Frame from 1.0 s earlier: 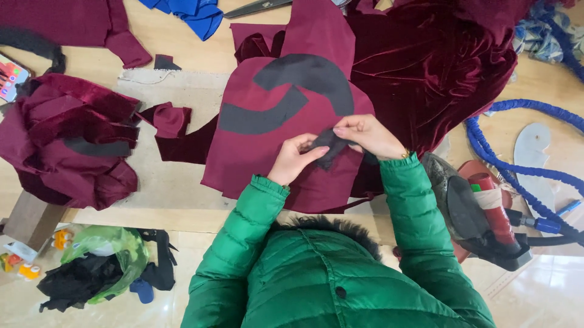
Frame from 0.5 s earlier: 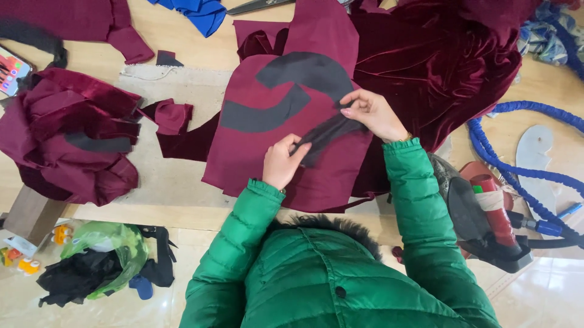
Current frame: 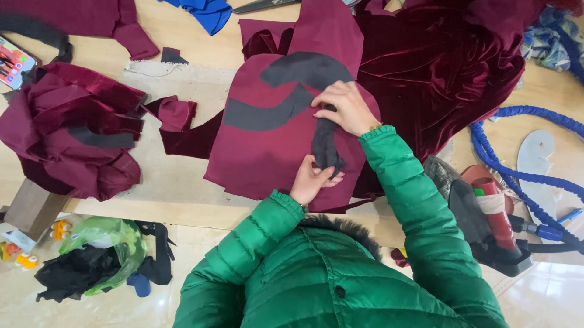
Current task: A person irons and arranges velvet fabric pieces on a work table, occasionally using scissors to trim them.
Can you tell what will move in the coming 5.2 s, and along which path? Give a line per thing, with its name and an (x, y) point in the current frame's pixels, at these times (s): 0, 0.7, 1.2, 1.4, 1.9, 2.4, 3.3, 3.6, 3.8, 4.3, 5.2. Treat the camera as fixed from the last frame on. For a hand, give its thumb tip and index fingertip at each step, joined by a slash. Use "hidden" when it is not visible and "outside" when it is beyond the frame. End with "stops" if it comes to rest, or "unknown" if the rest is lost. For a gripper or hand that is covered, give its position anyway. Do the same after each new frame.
curved black interfacing strip: (324, 143) (334, 137) (331, 147) (323, 142) (322, 152) (324, 144) (340, 147) (336, 146) (329, 149) (329, 146) (325, 141)
left hand: (334, 168)/(326, 163) (344, 162)/(346, 155) (314, 137)/(309, 126) (311, 141)/(298, 123) (304, 146)/(301, 123) (311, 121)/(320, 102) (339, 164)/(341, 133) (330, 166)/(335, 139) (319, 158)/(324, 135) (335, 150)/(326, 117) (339, 196)/(351, 167)
right hand: (315, 115)/(315, 106) (353, 162)/(356, 160) (365, 156)/(359, 149) (362, 140)/(357, 129) (359, 154)/(352, 147) (352, 163)/(350, 153) (376, 163)/(371, 155) (365, 168)/(360, 170) (357, 171)/(352, 178) (351, 166)/(349, 173) (363, 161)/(362, 163)

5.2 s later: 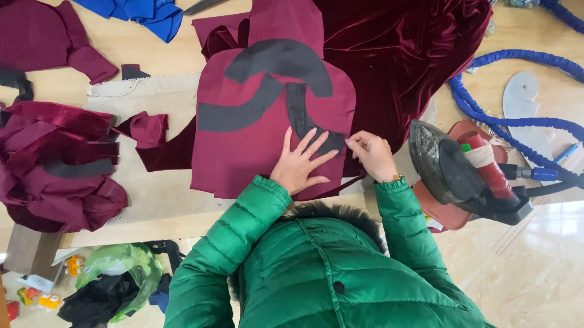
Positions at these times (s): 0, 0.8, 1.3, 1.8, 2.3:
left hand: (331, 181)/(338, 150) (333, 190)/(335, 159) (318, 139)/(307, 103) stops
right hand: (350, 141)/(349, 143) (331, 181)/(331, 146) (330, 180)/(329, 149) (331, 179)/(328, 153) (337, 176)/(333, 155)

